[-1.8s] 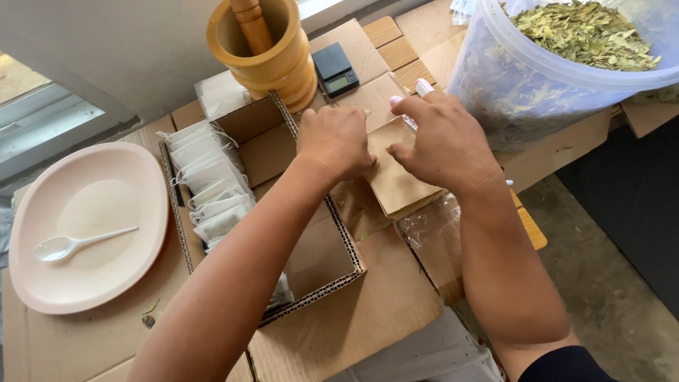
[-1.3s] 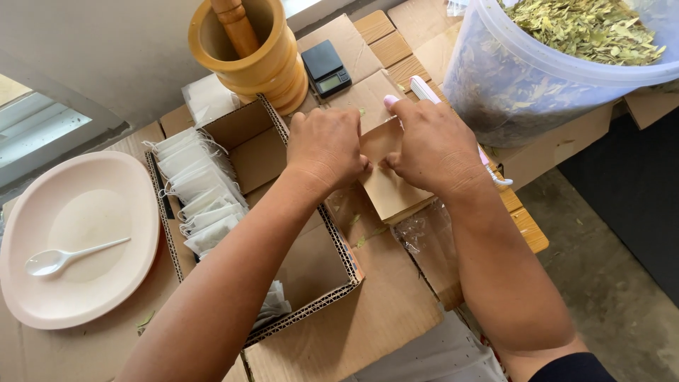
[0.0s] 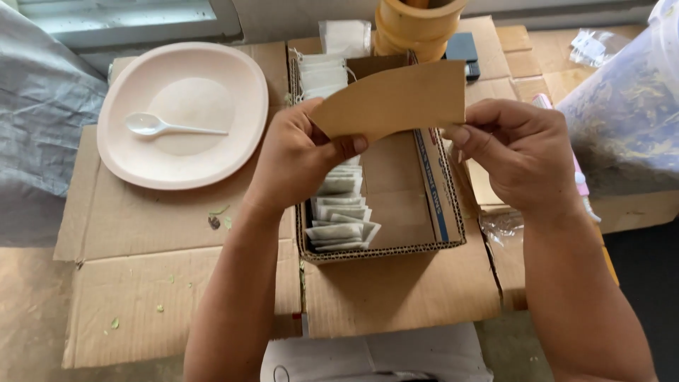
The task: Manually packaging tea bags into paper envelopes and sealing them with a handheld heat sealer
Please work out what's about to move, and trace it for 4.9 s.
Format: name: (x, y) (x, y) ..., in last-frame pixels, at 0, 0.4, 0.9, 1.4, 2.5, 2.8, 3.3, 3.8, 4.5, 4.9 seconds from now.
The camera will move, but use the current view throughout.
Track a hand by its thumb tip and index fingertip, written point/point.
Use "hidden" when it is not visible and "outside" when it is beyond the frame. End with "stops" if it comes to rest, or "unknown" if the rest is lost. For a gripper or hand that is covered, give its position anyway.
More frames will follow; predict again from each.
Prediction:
brown paper envelope: (393, 100) (381, 122) (378, 149) (376, 122) (398, 123) (405, 116) (416, 120) (402, 152) (395, 133) (382, 128)
left hand: (364, 141)/(358, 118) (384, 175)/(357, 66) (371, 132)/(355, 107) (352, 129)/(335, 115) (379, 125)/(373, 120) (370, 119)/(360, 100) (373, 142)/(371, 123) (388, 174)/(399, 136) (383, 165)/(388, 119) (390, 157)/(375, 81)
right hand: (452, 131)/(455, 124) (444, 101)/(456, 112) (416, 125)/(413, 103) (410, 131)/(418, 129) (419, 128)/(428, 77) (425, 110)/(429, 82) (442, 115)/(440, 111) (404, 142)/(417, 146) (420, 135)/(412, 116) (411, 140)/(409, 107)

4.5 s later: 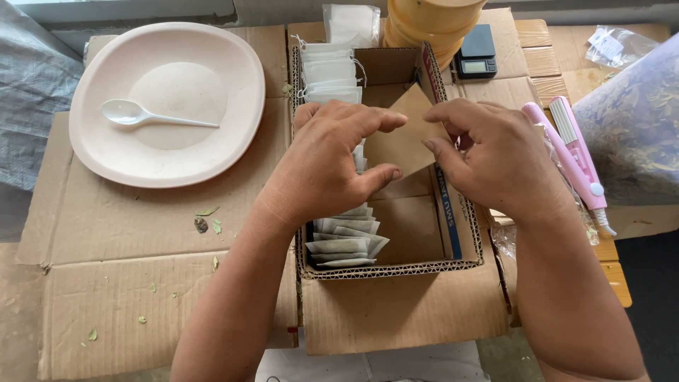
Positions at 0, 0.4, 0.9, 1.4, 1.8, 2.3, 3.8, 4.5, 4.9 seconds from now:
brown paper envelope: (408, 138) (394, 132) (409, 146) (408, 138) (408, 127) (416, 124) (412, 116) (412, 110) (410, 118)
left hand: (395, 175)/(403, 123) (403, 166)/(390, 79) (394, 156)/(393, 79) (405, 155)/(397, 75) (381, 111)/(371, 91) (391, 150)/(357, 43) (441, 152)/(383, 29) (442, 195)/(393, 49) (397, 120)/(398, 106)
right hand: (436, 142)/(428, 119) (426, 147)/(426, 110) (434, 123)/(434, 105) (444, 117)/(459, 100) (435, 137)/(449, 97) (458, 104)/(475, 87) (422, 92)/(435, 76) (446, 96)/(463, 102) (429, 112)/(436, 101)

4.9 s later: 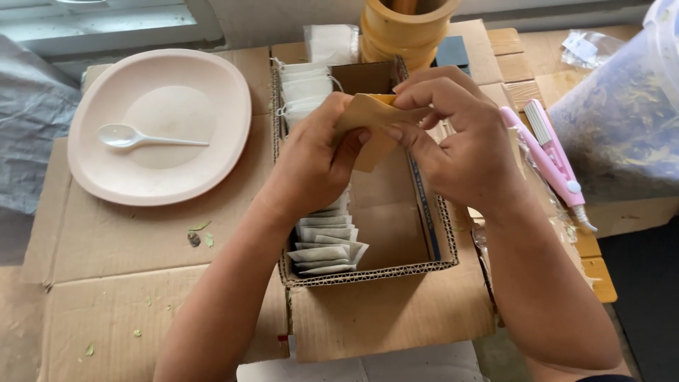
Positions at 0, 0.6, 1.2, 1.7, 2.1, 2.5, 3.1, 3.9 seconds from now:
brown paper envelope: (375, 127) (371, 124) (369, 131) (364, 124) (365, 125) (375, 123) (391, 123) (398, 119)
left hand: (363, 130)/(365, 116) (388, 159)/(355, 64) (390, 170)/(341, 58) (376, 158)/(340, 59) (385, 166)/(353, 67) (370, 155)/(363, 80) (373, 159)/(364, 78) (376, 162)/(357, 84)
right hand: (390, 121)/(396, 110) (405, 103)/(403, 104) (381, 107)/(383, 107) (369, 141)/(377, 114) (380, 129)/(379, 125) (376, 137)/(380, 141) (391, 134)/(383, 133) (395, 134)/(395, 131)

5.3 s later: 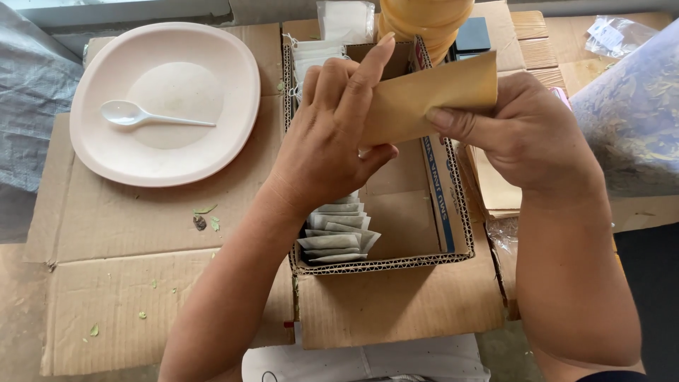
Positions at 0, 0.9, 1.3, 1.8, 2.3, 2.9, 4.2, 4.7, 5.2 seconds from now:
brown paper envelope: (424, 101) (442, 113) (430, 89) (428, 96) (433, 99) (419, 103) (405, 99) (412, 94) (394, 104)
left hand: (396, 149)/(381, 45) (391, 142)/(410, 81) (401, 130)/(376, 43) (388, 151)/(388, 45) (382, 161)/(400, 61) (415, 138)/(392, 57) (414, 160)/(381, 49) (433, 171)/(393, 54) (413, 134)/(381, 51)
right hand: (432, 117)/(443, 134) (453, 120)/(445, 110) (442, 99)/(439, 100) (450, 107)/(443, 108) (457, 113)/(446, 103) (413, 117)/(426, 136) (413, 112)/(435, 135) (419, 109)/(458, 143) (390, 138)/(394, 105)

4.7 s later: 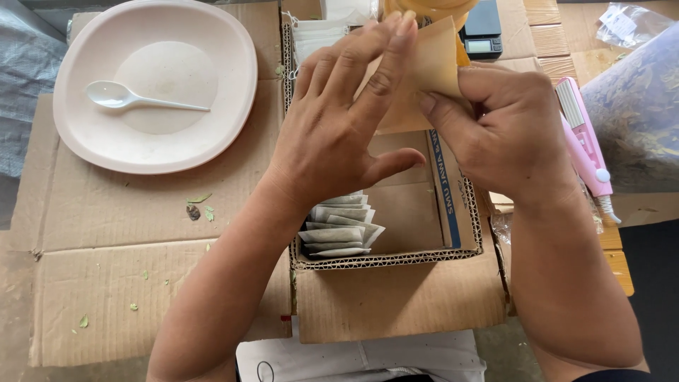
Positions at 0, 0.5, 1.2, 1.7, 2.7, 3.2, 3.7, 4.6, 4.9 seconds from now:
brown paper envelope: (422, 79) (404, 88) (406, 93) (415, 91) (409, 115) (416, 121) (424, 131) (416, 121) (411, 126)
left hand: (441, 162)/(405, 33) (422, 122)/(392, 28) (406, 115)/(418, 37) (422, 121)/(406, 86) (408, 121)/(410, 62) (398, 142)/(423, 90) (409, 134)/(406, 62) (397, 156)/(437, 86) (410, 151)/(392, 121)
right hand: (428, 95)/(471, 132) (399, 126)/(403, 90) (404, 121)/(416, 126) (416, 102)/(426, 97) (427, 128)/(438, 131) (416, 129)/(410, 122) (429, 139)/(441, 139) (438, 158)/(429, 131) (424, 146)/(417, 145)

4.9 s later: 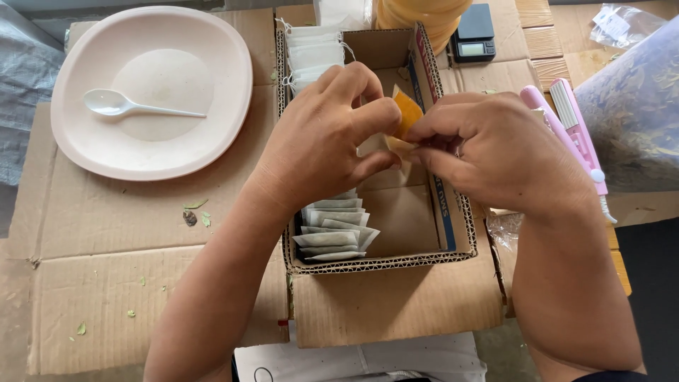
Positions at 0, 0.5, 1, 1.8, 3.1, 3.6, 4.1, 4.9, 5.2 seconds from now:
brown paper envelope: (402, 129) (402, 120) (425, 120) (423, 110) (415, 145) stops
white filled tea bag: hidden hidden hidden hidden (339, 160) (338, 119) (355, 121) (373, 113) (374, 116)
left hand: (402, 154)/(383, 125) (390, 129)/(387, 119) (396, 136)/(401, 107) (337, 187)/(334, 169) (328, 146)/(339, 127) (321, 104)/(324, 72) (346, 147)/(351, 99) (367, 133)/(351, 123) (367, 127)/(337, 132)
right hand: (416, 149)/(409, 148) (423, 149)/(411, 130) (420, 152)/(449, 132) (379, 160)/(388, 149) (357, 175)/(350, 118) (364, 133)/(372, 86) (375, 114)/(393, 78) (405, 96)/(426, 60) (404, 98)/(426, 59)

